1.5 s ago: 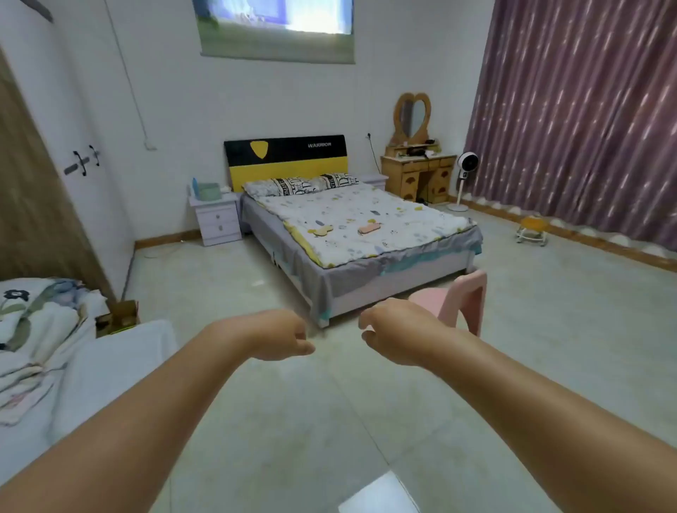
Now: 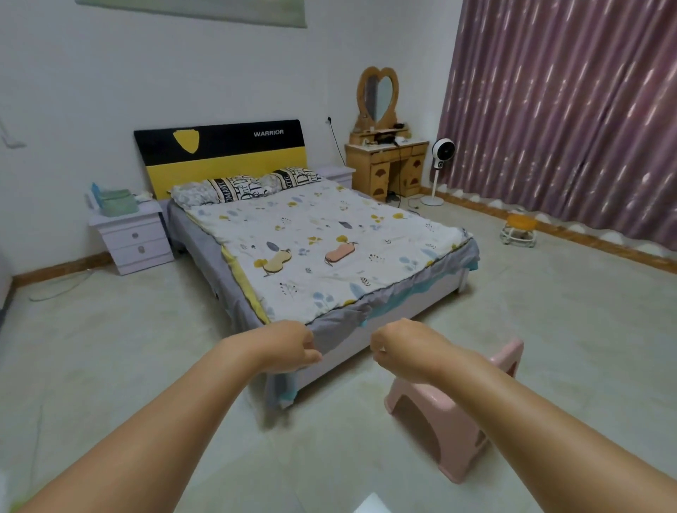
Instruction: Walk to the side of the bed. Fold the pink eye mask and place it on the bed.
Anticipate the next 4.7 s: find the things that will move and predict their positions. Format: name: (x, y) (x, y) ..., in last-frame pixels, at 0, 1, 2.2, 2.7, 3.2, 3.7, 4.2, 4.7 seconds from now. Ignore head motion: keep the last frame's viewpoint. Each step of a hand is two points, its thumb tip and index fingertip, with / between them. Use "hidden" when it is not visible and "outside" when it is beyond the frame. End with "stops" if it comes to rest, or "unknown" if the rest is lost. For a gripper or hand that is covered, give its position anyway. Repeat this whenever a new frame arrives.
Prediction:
left hand: (323, 352)/(309, 352) (354, 229)/(347, 231) (331, 196)/(326, 202) (340, 208)/(338, 211) (337, 240)/(337, 243) (338, 266)/(330, 264) (342, 274)/(333, 275) (342, 273)/(333, 268)
right hand: (384, 348)/(387, 357) (383, 226)/(383, 231) (349, 190)/(349, 194) (352, 202)/(352, 207) (353, 236)/(353, 241) (349, 260)/(346, 260) (348, 269)/(346, 263) (349, 268)/(346, 262)

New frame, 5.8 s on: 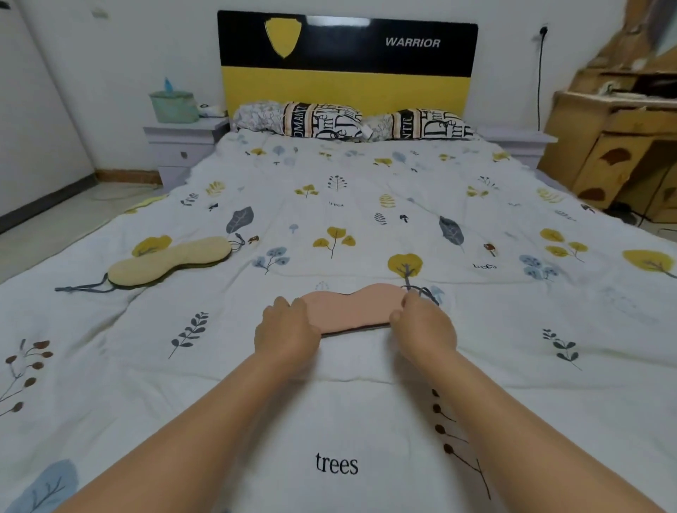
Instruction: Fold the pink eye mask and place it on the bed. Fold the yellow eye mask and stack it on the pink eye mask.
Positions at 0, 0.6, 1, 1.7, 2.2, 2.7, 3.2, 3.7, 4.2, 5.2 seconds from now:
pink eye mask with grey back: (354, 309) (347, 309) (323, 304) (314, 313) (319, 316) (318, 310) (352, 305) (359, 309) (367, 309) (367, 309)
left hand: (306, 319)/(299, 306) (286, 315)/(288, 303) (270, 281)/(285, 301) (252, 265)/(234, 243) (309, 316)/(304, 289) (308, 308)/(299, 286) (322, 292)/(324, 285) (320, 290)/(323, 300) (154, 272)/(163, 275) (117, 279)/(129, 279)
right hand: (408, 310)/(405, 308) (401, 296)/(399, 291) (300, 321)/(295, 309) (324, 304)/(329, 276) (321, 311)/(331, 286) (323, 302)/(335, 285) (382, 297)/(376, 288) (383, 288)/(386, 281) (252, 279)/(249, 284) (224, 254)/(215, 253)

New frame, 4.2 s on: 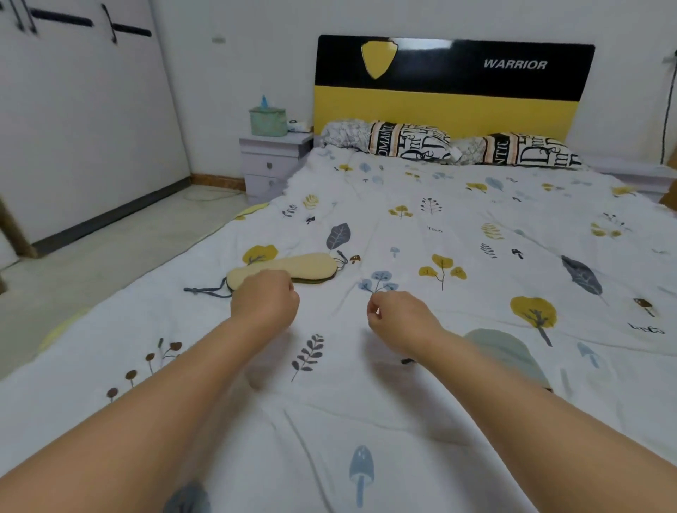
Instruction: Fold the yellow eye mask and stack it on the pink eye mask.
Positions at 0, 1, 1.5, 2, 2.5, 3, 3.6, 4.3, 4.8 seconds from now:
yellow eye mask with green back: (286, 270) (285, 276) (335, 315) (418, 401) (370, 404) (360, 404) (369, 414) (403, 389) (510, 345)
left hand: (283, 287)/(286, 290) (238, 286)/(245, 287) (276, 315)/(289, 308) (348, 410)/(348, 381) (323, 360)/(337, 400) (300, 376)/(312, 365) (359, 405)/(350, 366) (379, 369)/(376, 343) (490, 320)/(474, 317)
right hand: (377, 308)/(370, 312) (335, 273)/(324, 270) (398, 309)/(381, 299) (484, 395)/(506, 353) (382, 429)/(360, 420) (387, 396)/(379, 359) (379, 413)/(382, 367) (428, 378)/(434, 371) (542, 335)/(549, 332)

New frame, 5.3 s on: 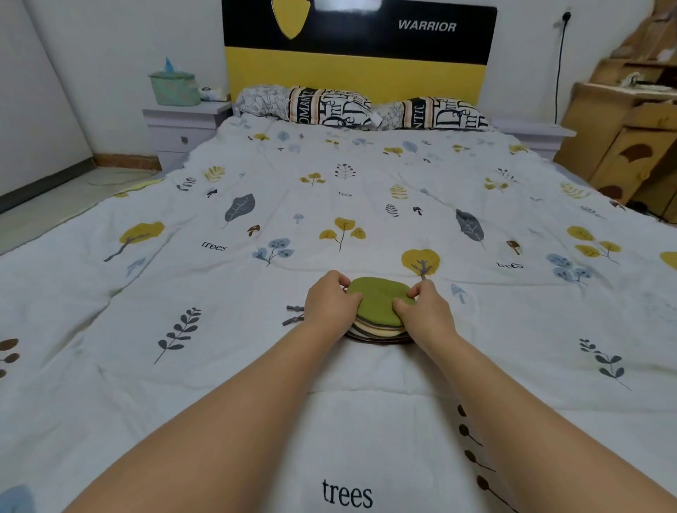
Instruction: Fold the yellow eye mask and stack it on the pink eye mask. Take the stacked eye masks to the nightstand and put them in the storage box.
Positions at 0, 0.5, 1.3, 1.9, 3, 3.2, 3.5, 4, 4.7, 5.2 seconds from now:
pink eye mask with grey back: (379, 335) (379, 341) (327, 447) (200, 438) outside hidden hidden hidden hidden hidden
yellow eye mask with green back: (379, 303) (377, 307) (333, 337) (255, 332) outside outside hidden hidden hidden hidden
left hand: (358, 289)/(346, 281) (348, 302)/(339, 306) (293, 330)/(300, 308) (212, 320)/(222, 304) outside outside unknown
right hand: (395, 296)/(409, 294) (382, 287)/(391, 301) (367, 308)/(362, 318) (287, 308)/(299, 321) outside outside unknown

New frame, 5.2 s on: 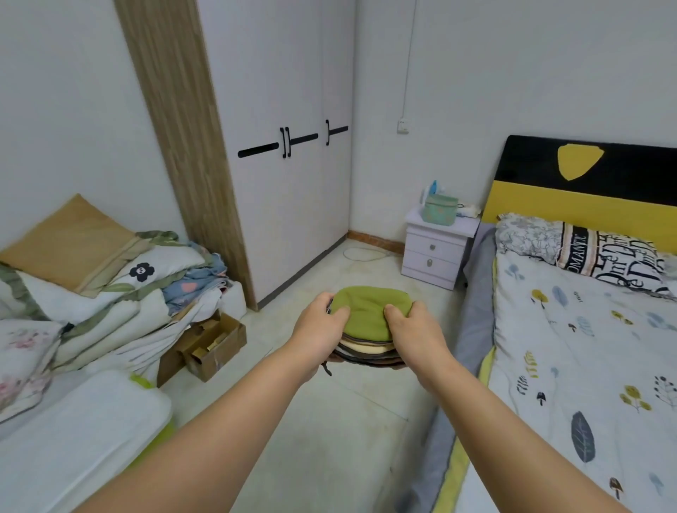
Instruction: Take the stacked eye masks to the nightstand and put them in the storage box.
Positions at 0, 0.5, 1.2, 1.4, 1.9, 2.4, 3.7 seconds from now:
pink eye mask with grey back: (368, 358) (327, 287) (343, 238) (364, 220) (384, 197) (401, 179) (442, 168)
yellow eye mask with green back: (369, 316) (334, 260) (349, 219) (369, 203) (389, 184) (406, 169) (445, 161)
left hand: (344, 304)/(352, 299) (317, 249)/(324, 249) (337, 213)/(343, 211) (357, 198)/(362, 195) (380, 178)/(383, 176) (399, 163)/(401, 163) (439, 158)/(440, 159)
right hand: (386, 301)/(395, 311) (348, 251)/(356, 260) (363, 213)/(364, 222) (381, 198)/(382, 205) (400, 179)/(401, 184) (415, 165)/(417, 169) (452, 157)/(453, 160)

